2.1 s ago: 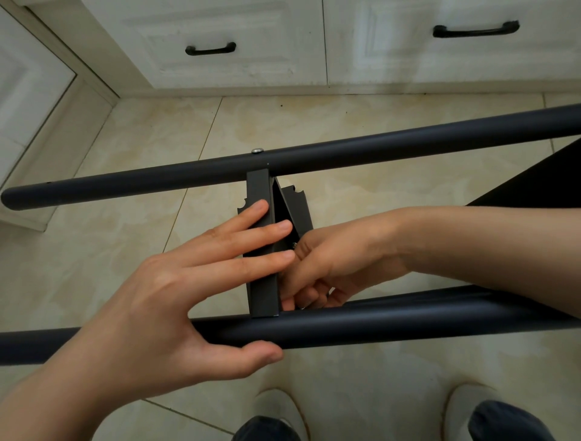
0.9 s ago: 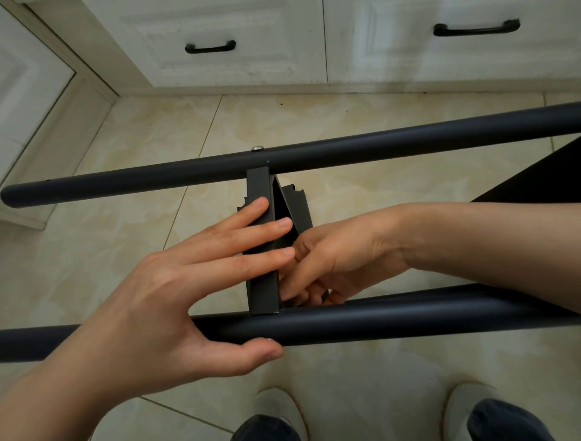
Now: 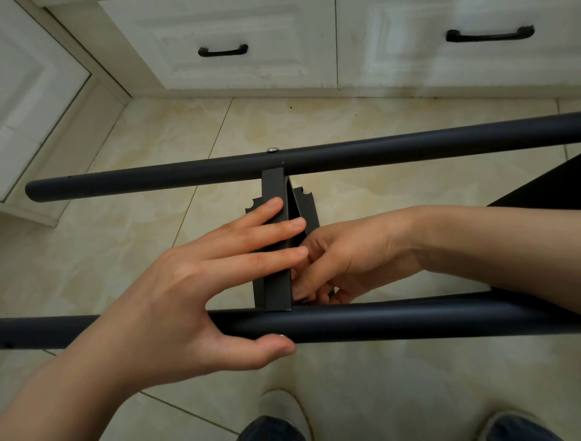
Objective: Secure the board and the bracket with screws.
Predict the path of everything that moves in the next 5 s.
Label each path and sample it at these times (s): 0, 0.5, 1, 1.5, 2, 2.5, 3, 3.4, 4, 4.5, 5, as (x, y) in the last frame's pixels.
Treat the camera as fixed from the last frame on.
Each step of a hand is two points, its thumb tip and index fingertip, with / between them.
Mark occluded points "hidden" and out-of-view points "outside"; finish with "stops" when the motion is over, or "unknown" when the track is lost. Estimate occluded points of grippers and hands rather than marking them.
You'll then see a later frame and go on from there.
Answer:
black four-post shelf rack: (283, 250) (285, 243) (293, 243) (298, 254) (299, 250) (301, 248) (285, 226) (257, 188) (305, 188) (416, 220) (456, 211)
left hand: (293, 341)/(306, 247) (294, 327)/(304, 243) (295, 323)/(295, 252) (266, 339)/(277, 301) (188, 302)/(210, 299) (175, 279)/(183, 281) (82, 231)/(102, 213) unknown
right hand: (289, 301)/(297, 303) (290, 296)/(298, 295) (306, 291)/(304, 302) (368, 310)/(340, 281) (379, 300)/(352, 286) (390, 292)/(368, 280) (394, 278)/(379, 249) (481, 275)/(450, 223) unknown

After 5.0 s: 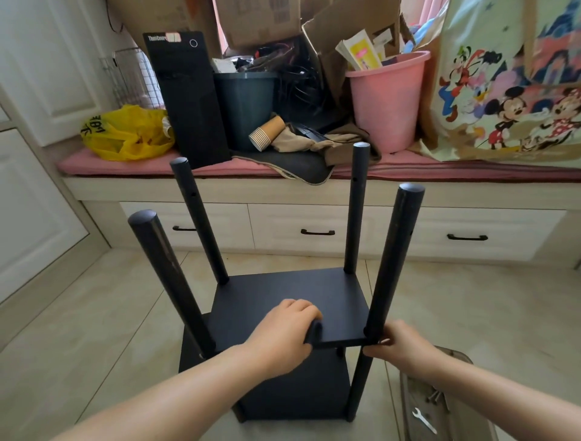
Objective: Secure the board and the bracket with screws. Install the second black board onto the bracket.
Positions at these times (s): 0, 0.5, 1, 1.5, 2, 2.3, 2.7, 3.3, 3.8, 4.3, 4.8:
black four-post shelf rack: (286, 307) (290, 305) (311, 293) (323, 286) stops
black board with notched corners: (193, 350) (193, 350) (193, 350) (193, 350) (193, 350) (193, 350) (195, 358) (186, 362) (151, 358) (116, 340) (178, 349)
left hand: (310, 339)/(323, 313) (279, 344)/(312, 304) (292, 329)/(325, 296) (234, 376)/(247, 371) (173, 396)/(177, 386) (176, 402)/(174, 398) (185, 404)/(182, 396) (172, 385)/(166, 403) (138, 373)/(124, 391) (66, 358)/(74, 355) (41, 322)/(57, 346)
right hand: (363, 350)/(359, 338) (367, 321)/(366, 313) (382, 316)/(381, 306) (352, 377)/(362, 389) (250, 415)/(256, 424) (227, 410)/(237, 403) (220, 402)/(225, 399) (209, 385)/(227, 385) (177, 380)/(180, 382) (159, 354)/(167, 350) (252, 339)/(263, 328)

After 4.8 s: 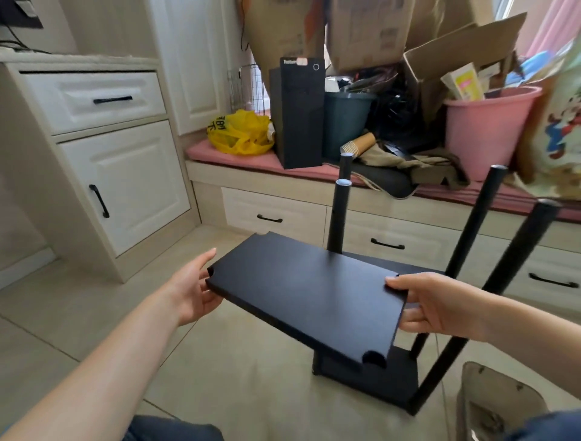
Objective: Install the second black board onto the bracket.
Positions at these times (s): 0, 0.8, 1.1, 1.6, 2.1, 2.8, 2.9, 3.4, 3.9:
black board with notched corners: (307, 293) (383, 289) (418, 265) (438, 167) (421, 158) (422, 180) (421, 183) (419, 190) (417, 192)
left hand: (222, 252)/(226, 271) (291, 271)/(282, 276) (323, 251)/(321, 259) (337, 150)/(336, 161) (335, 138)/(337, 145) (345, 166)/(351, 174) (345, 171)/(351, 177) (347, 170)/(350, 178) (346, 179)/(350, 184)
right hand: (379, 291)/(374, 292) (497, 309)/(466, 296) (544, 275)/(517, 271) (577, 153)/(559, 160) (516, 156)/(515, 161) (505, 175)/(506, 183) (504, 179)/(502, 187) (499, 189)/(498, 199) (500, 188)/(499, 198)

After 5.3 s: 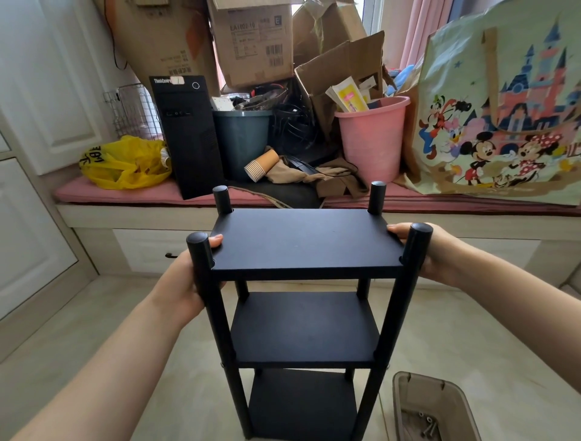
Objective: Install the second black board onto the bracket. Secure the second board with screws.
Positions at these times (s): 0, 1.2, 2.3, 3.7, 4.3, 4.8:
black four-post shelf rack: (304, 327) (281, 314) (287, 330) (309, 332) stops
black board with notched corners: (304, 239) (277, 222) (281, 232) (307, 216) (309, 227) (310, 233)
left hand: (224, 240)/(230, 240) (237, 246)/(240, 262) (268, 267)/(275, 258) (321, 255)/(322, 240) (321, 260)/(321, 246) (318, 262)/(321, 255)
right hand: (387, 229)/(382, 237) (314, 235)/(309, 249) (290, 352)/(279, 318) (329, 319)/(326, 303) (371, 332)/(365, 334) (394, 419)/(404, 433)

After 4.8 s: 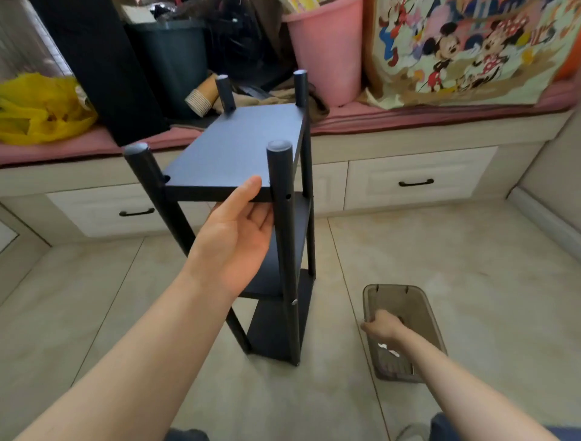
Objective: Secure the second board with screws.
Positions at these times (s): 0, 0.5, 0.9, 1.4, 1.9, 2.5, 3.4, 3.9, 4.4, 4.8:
black four-post shelf rack: (274, 259) (271, 263) (271, 265) (276, 261) (280, 250) (278, 248) (266, 260) (263, 277) (255, 284) (265, 261)
black board with notched corners: (245, 147) (241, 152) (242, 150) (246, 153) (250, 157) (249, 159) (241, 147) (235, 141) (223, 151) (238, 155)
translucent gray plastic hardware bin: (403, 333) (380, 339) (340, 361) stops
left hand: (258, 181)/(263, 173) (260, 182)/(263, 178) (265, 182)/(267, 180) (268, 182)/(274, 182) (268, 185)/(276, 184) (267, 185)/(273, 183) (269, 181)/(274, 181) (266, 179)/(274, 170) (258, 182)/(263, 177) (260, 182)/(264, 182)
right hand: (363, 324)/(372, 334) (350, 361)/(354, 355) (309, 386)/(314, 381) (338, 359)/(337, 364) (331, 350)/(326, 347) (332, 347)/(328, 339) (331, 327)/(328, 332) (327, 266)/(324, 265) (351, 326)/(348, 329) (332, 354)/(332, 351)

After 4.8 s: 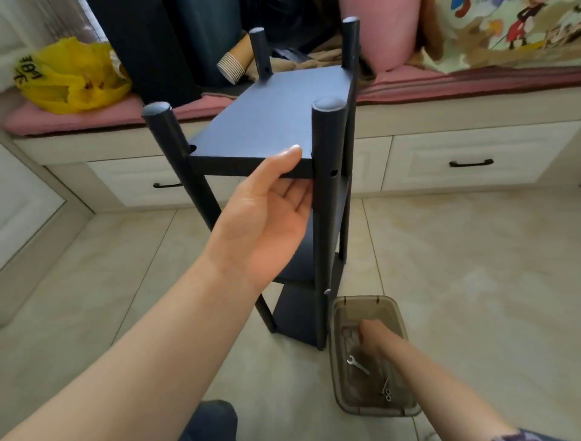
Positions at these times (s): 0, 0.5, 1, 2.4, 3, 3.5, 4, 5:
black four-post shelf rack: (304, 250) (318, 234) (318, 238) (300, 268) (296, 265) (294, 266) (299, 263) (300, 264)
black board with notched corners: (277, 116) (289, 117) (291, 112) (272, 91) (267, 97) (270, 98) (273, 96) (276, 99)
long silver screw: hidden hidden hidden (354, 249) (346, 185) (352, 184) (351, 186) (344, 172)
left hand: (302, 153)/(308, 153) (309, 154)/(316, 156) (313, 153)/(320, 153) (311, 145)/(324, 137) (304, 146)/(315, 142) stops
right hand: (361, 344)/(361, 341) (362, 344)/(356, 335) (363, 340)/(357, 329) (368, 258)/(367, 258) (361, 208)/(362, 198) (366, 205)/(369, 194) (356, 212)/(361, 203) (344, 180)/(347, 174)

